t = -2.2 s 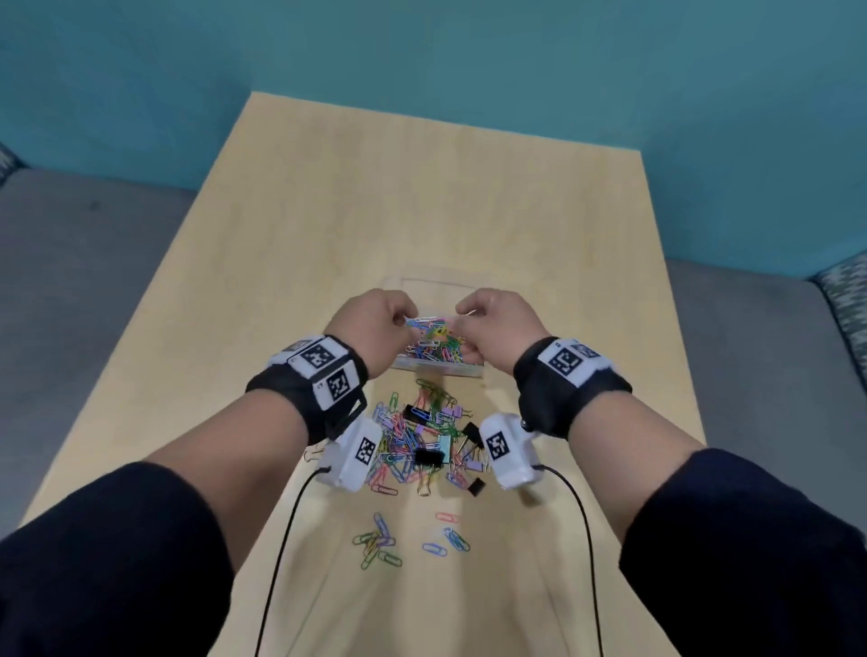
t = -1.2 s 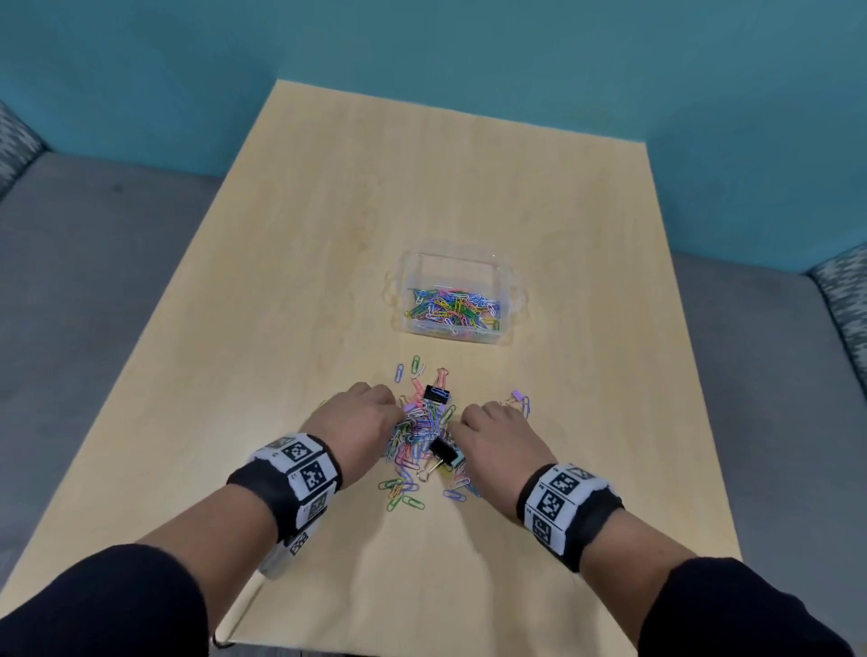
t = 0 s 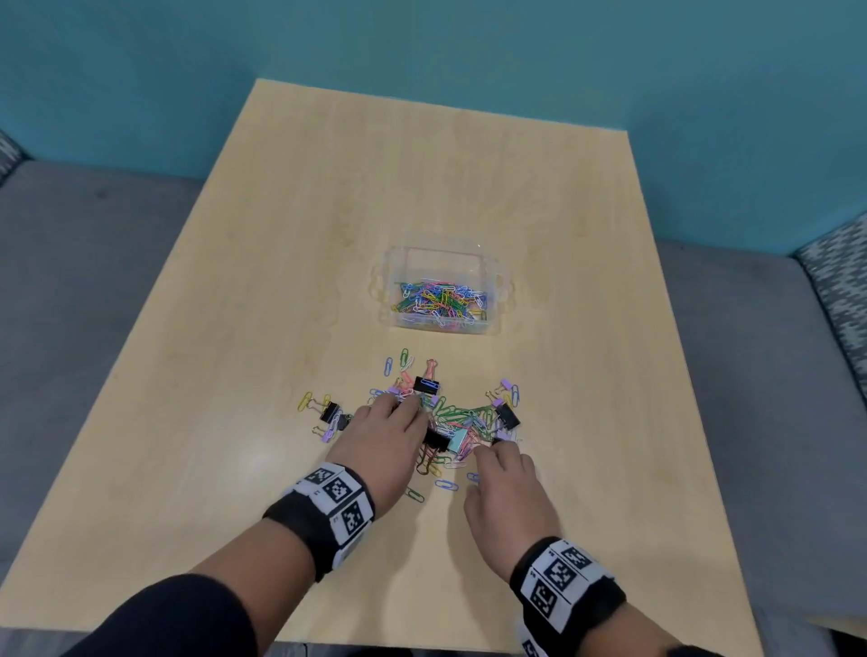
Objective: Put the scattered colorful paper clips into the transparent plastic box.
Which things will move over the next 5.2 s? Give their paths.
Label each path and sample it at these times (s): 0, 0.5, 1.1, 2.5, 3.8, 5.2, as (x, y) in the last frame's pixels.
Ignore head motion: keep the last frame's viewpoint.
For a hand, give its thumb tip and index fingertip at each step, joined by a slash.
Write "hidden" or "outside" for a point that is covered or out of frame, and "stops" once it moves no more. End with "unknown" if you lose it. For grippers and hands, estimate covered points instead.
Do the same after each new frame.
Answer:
large black binder clip: (507, 416) (520, 402) (521, 427) stops
small black binder clip: (497, 442) (496, 460) (494, 485) (494, 485) (494, 485) (515, 467)
bunch of colorful paper clips: (431, 431) (431, 435) (431, 468) (397, 474) (447, 289) hidden
left hand: (400, 460)/(414, 423) (398, 456)/(420, 413) (397, 522)/(397, 475) (383, 467)/(396, 462) (426, 286)/(431, 273) (388, 527)/(390, 472)
right hand: (477, 495)/(474, 470) (489, 451)/(469, 413) (493, 504)/(487, 480) (424, 478)/(413, 468) (467, 278)/(471, 283) (486, 508)/(489, 481)

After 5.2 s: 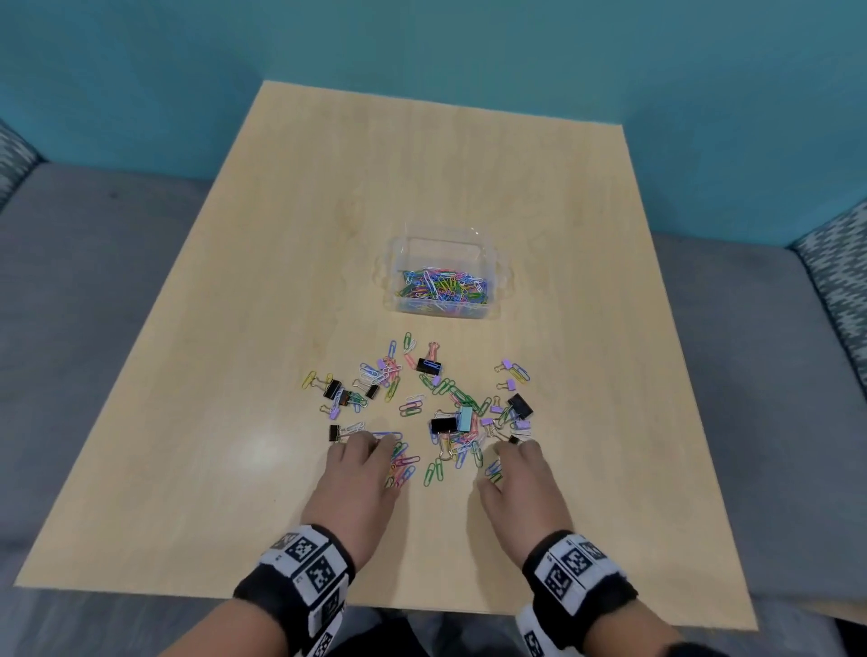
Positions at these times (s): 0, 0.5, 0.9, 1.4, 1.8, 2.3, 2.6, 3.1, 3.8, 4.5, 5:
bunch of colorful paper clips: (402, 467) (428, 469) (425, 470) (427, 461) (427, 456) (438, 424) (446, 287) hidden hidden hidden hidden
left hand: (393, 498)/(394, 446) (394, 502)/(397, 464) (371, 470)/(368, 449) (401, 488)/(403, 475) (386, 464)/(393, 465) (394, 424)/(386, 418) (406, 291)/(404, 284) (314, 320)/(324, 308) (308, 467)/(327, 445) (341, 510)/(353, 478) (342, 480)/(351, 455)
right hand: (487, 480)/(490, 455) (459, 487)/(462, 454) (459, 493)/(469, 450) (453, 472)/(448, 466) (475, 462)/(469, 463) (485, 433)/(485, 421) (484, 291)/(489, 281) (451, 326)/(440, 322) (425, 430)/(396, 390) (491, 520)/(471, 498) (469, 490)/(455, 474)

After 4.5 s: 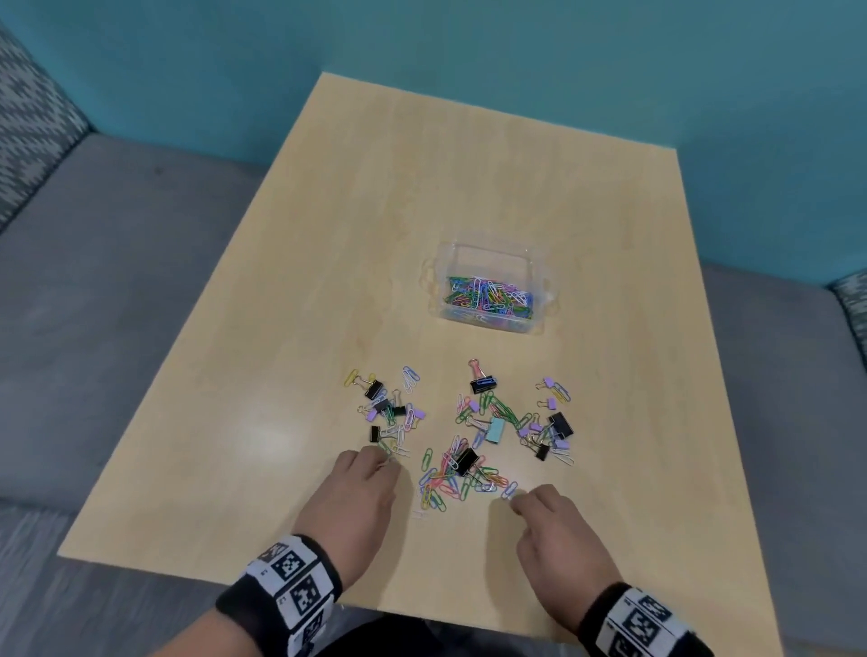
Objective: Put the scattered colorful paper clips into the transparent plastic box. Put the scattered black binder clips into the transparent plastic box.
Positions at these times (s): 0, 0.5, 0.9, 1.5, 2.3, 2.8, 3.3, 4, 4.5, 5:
large black binder clip with silver handles: (466, 461) (466, 461) (456, 466) (449, 465) (442, 472) (516, 458) (592, 479) stops
small black binder clip: (375, 433) (372, 422) (378, 433) (376, 439) (373, 447) (373, 443) (402, 445) (426, 440) (341, 436) (323, 444)
bunch of colorful paper clips: (454, 481) (447, 477) (440, 477) (430, 477) (431, 479) (452, 483) (452, 483) (452, 483) (452, 483) (455, 472)
left hand: (378, 513)/(393, 483) (381, 483)/(392, 459) (390, 501)/(407, 470) (372, 497)/(389, 466) (368, 445)/(370, 447) (380, 456)/(377, 446) (413, 459)/(413, 453) (431, 450)/(437, 447) (353, 432)/(353, 437) (440, 497)/(447, 437)
right hand: (530, 541)/(508, 515) (508, 507)/(493, 489) (478, 484)/(471, 468) (451, 467)/(455, 456) (458, 473)/(444, 459) (517, 466)/(508, 454) (600, 470)/(610, 459) (461, 455)/(462, 467) (524, 471)/(510, 466) (461, 498)/(462, 443)

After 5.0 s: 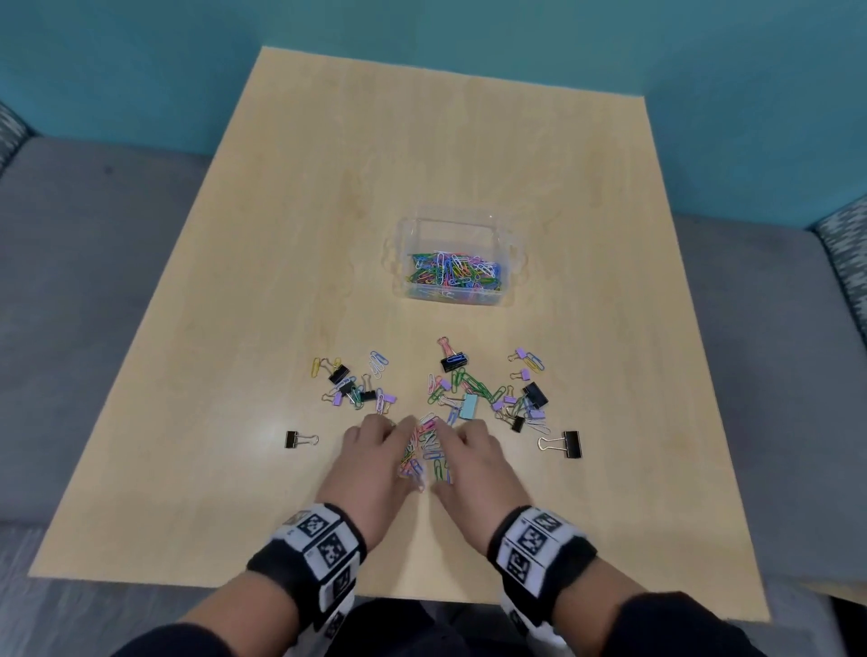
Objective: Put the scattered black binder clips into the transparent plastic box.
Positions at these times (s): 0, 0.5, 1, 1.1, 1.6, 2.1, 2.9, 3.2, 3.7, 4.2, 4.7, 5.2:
black binder clip with blue handles: (454, 362) (454, 362) (454, 362) (454, 362) (454, 362) (461, 357) (434, 350) (401, 327) stops
large black binder clip: (535, 396) (535, 396) (535, 396) (535, 396) (535, 396) (535, 396) (535, 396) (535, 396) (532, 399) (557, 379) (583, 359) (580, 364)
turquoise binder clip: (469, 406) (469, 406) (469, 406) (469, 406) (469, 406) hidden hidden (587, 396) hidden hidden hidden (586, 396)
bunch of colorful paper clips: (425, 454) (424, 440) (427, 396) (438, 340) hidden hidden hidden hidden hidden hidden hidden hidden
left hand: (414, 479)/(417, 419) (386, 459)/(405, 451) (394, 411)/(404, 410) (399, 356)/(411, 354) (429, 311)/(432, 300) (470, 356)/(450, 342) (427, 356)/(432, 326) (408, 331)/(395, 309) (425, 382)/(426, 373) (432, 409)/(438, 394) (510, 385)/(517, 354) (466, 421)/(508, 393)
right hand: (437, 478)/(433, 423) (459, 453)/(437, 438) (453, 403)/(461, 413) (463, 343)/(476, 356) (481, 337)/(479, 327) (478, 435)/(468, 416) (578, 411)/(584, 406) (591, 409)/(584, 392) (557, 409)/(547, 398) (572, 407)/(542, 374) (573, 431)/(554, 393) (541, 442)/(541, 437)

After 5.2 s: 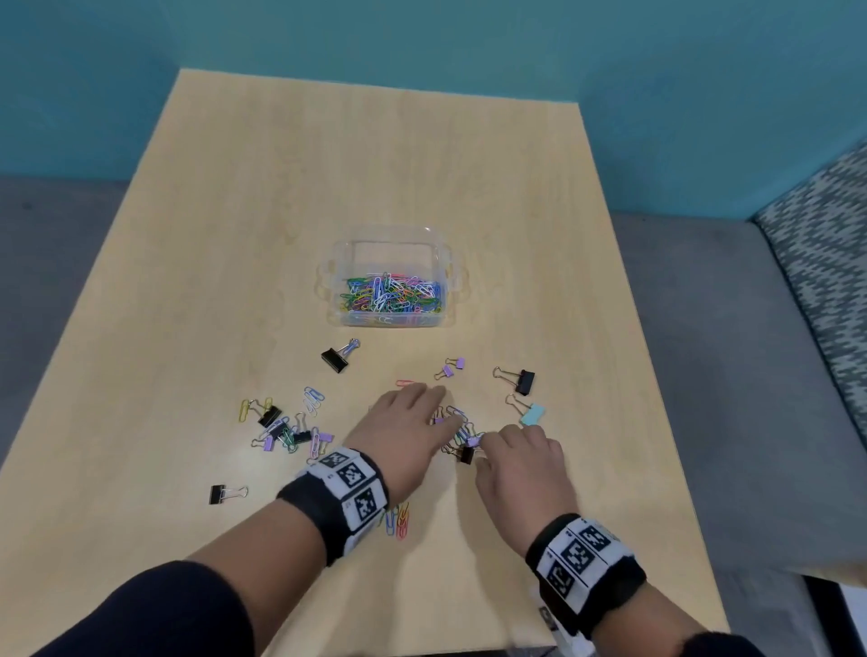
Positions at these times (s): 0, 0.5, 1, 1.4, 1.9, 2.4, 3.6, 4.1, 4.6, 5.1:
bunch of colorful paper clips: hidden hidden hidden hidden hidden (395, 508) (388, 497) (377, 502) (366, 507) (366, 507)
left hand: (409, 454)/(452, 419) (391, 472)/(423, 430) (379, 521)/(404, 483) (375, 509)/(398, 477) (394, 484)/(423, 432) (386, 474)/(404, 429) (368, 535)/(374, 487) (405, 498)/(409, 464) (316, 522)/(339, 476) (336, 497)/(354, 466)
right hand: (486, 470)/(486, 465) (492, 424)/(486, 417) (515, 494)/(483, 466) (476, 486)/(461, 473) (483, 471)/(454, 440) (488, 496)/(460, 451) (466, 534)/(450, 484) (459, 528)/(452, 480) (455, 572)/(429, 512) (381, 442)/(353, 409)

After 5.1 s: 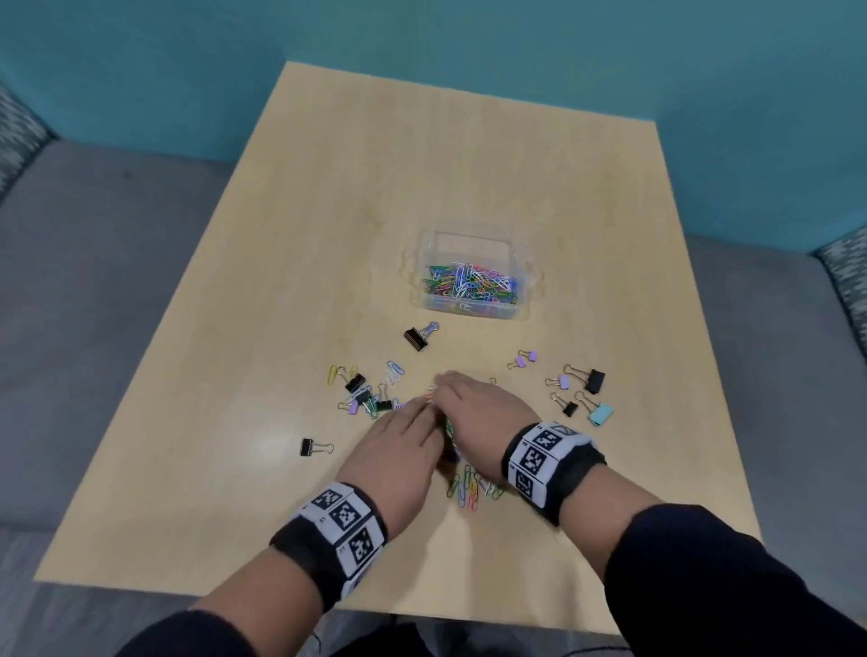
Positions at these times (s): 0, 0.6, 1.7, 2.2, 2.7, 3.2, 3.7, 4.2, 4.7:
bunch of colorful paper clips: (465, 477) (465, 477) (465, 477) (421, 459) (407, 455) (416, 461) stops
left hand: (419, 462)/(431, 439) (413, 462)/(421, 445) (367, 501)/(378, 463) (382, 427)/(398, 394) (362, 468)/(381, 443) (366, 469)/(378, 453) (324, 451)/(342, 428) (328, 444)/(354, 401) (322, 467)/(364, 418)
right hand: (460, 419)/(434, 385) (462, 429)/(434, 382) (423, 418)/(391, 375) (461, 460)/(429, 405) (433, 468)/(408, 422) (445, 471)/(417, 427) (391, 420)/(387, 406) (387, 403)/(386, 401) (415, 409)/(407, 406)

